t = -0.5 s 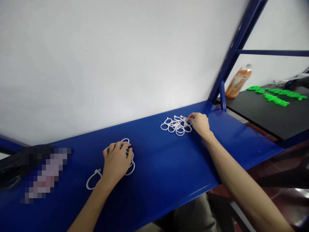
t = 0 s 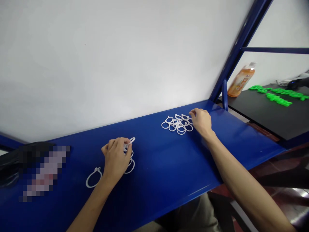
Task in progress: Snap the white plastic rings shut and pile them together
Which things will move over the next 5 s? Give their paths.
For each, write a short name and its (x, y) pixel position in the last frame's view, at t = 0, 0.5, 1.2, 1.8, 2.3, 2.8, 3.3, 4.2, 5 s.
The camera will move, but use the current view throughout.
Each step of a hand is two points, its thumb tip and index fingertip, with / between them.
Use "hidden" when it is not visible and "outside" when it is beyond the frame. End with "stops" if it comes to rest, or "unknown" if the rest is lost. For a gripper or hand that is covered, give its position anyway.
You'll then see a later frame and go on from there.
white plastic ring: (131, 141) (147, 150) (150, 150) (154, 160) (175, 116) (173, 116) stops
white plastic ring: hidden hidden hidden (139, 149) (139, 152) (141, 152) (146, 151) (158, 146) (157, 161)
left hand: (129, 144)/(129, 144) (144, 150)/(146, 147) (146, 153)/(144, 152) (148, 157)/(148, 160) (143, 152)/(143, 145) (142, 152)/(144, 145) (148, 156)/(148, 143) (153, 159)/(147, 148) (146, 156)/(150, 163)
right hand: (191, 112)/(190, 113) (150, 152)/(145, 146) (151, 148)/(147, 143) (152, 156)/(150, 159) (177, 114)/(176, 114) (177, 113)/(176, 114) (148, 152)/(149, 148) (156, 140)/(157, 140) (154, 156)/(153, 160)

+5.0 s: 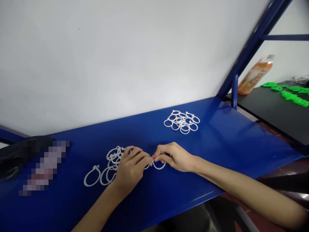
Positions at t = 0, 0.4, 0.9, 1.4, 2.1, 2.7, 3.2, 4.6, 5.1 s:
white plastic ring: (159, 163) (165, 141) (190, 118) hidden hidden hidden hidden hidden hidden
white plastic ring: (146, 164) (146, 164) (146, 164) (148, 153) (158, 160) (178, 122) (185, 117) hidden hidden
white plastic ring: hidden hidden hidden hidden hidden hidden hidden (151, 157) (159, 162)
left hand: (147, 156)/(151, 164) (149, 157)/(145, 144) (148, 164)/(146, 150) (148, 157)/(149, 143) (148, 156)/(148, 163) (139, 149)/(134, 142) (140, 149)/(139, 145) (146, 153)/(148, 151) (152, 159)/(153, 165)
right hand: (156, 157)/(154, 161) (164, 136)/(160, 136) (188, 114)/(186, 115) (161, 141)/(160, 137) (156, 154)/(153, 157) (173, 120)/(171, 120) (184, 112)/(185, 115) (155, 153)/(150, 147) (155, 156)/(153, 159)

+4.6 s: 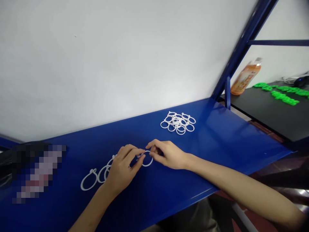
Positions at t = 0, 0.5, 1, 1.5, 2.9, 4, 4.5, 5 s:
white plastic ring: (147, 159) (155, 163) (152, 161) (153, 159) (174, 122) hidden hidden hidden
white plastic ring: hidden hidden hidden hidden (129, 154) (152, 161) (151, 161) (152, 156)
left hand: (142, 155)/(144, 153) (148, 160)/(149, 166) (141, 155)/(148, 158) (144, 157)/(147, 161) (130, 149)/(132, 149) (146, 158)/(146, 166) (143, 155)/(146, 159) (149, 159)/(148, 151)
right hand: (151, 154)/(146, 149) (151, 157)/(149, 160) (150, 157)/(150, 158) (150, 157)/(150, 158) (170, 120)/(169, 120) (152, 155)/(150, 158) (151, 152)/(148, 155) (152, 151)/(150, 153)

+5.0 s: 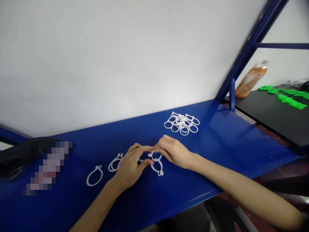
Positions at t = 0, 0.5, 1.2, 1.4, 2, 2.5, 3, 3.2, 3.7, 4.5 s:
white plastic ring: (156, 155) (156, 158) (166, 137) (186, 119) (191, 120) hidden hidden hidden hidden hidden
white plastic ring: (157, 166) (157, 166) (148, 154) (148, 154) (148, 157) (152, 156) (161, 165) (160, 161) (177, 123) hidden
white plastic ring: hidden hidden hidden hidden hidden hidden hidden hidden (132, 172) (142, 163)
left hand: (153, 159)/(152, 151) (152, 159)/(154, 157) (145, 151)/(142, 152) (147, 156)/(149, 148) (152, 160)/(155, 157) (150, 159)/(150, 158) (152, 162)/(152, 171) (152, 160)/(153, 165) (133, 154)/(140, 148) (139, 149)/(141, 151)
right hand: (156, 150)/(154, 152) (156, 154)/(154, 155) (166, 131)/(163, 131) (184, 117)/(183, 115) (193, 117)/(193, 118) (155, 156)/(151, 146) (156, 159)/(157, 163) (156, 156)/(155, 156) (175, 121)/(174, 120) (150, 162)/(151, 151)

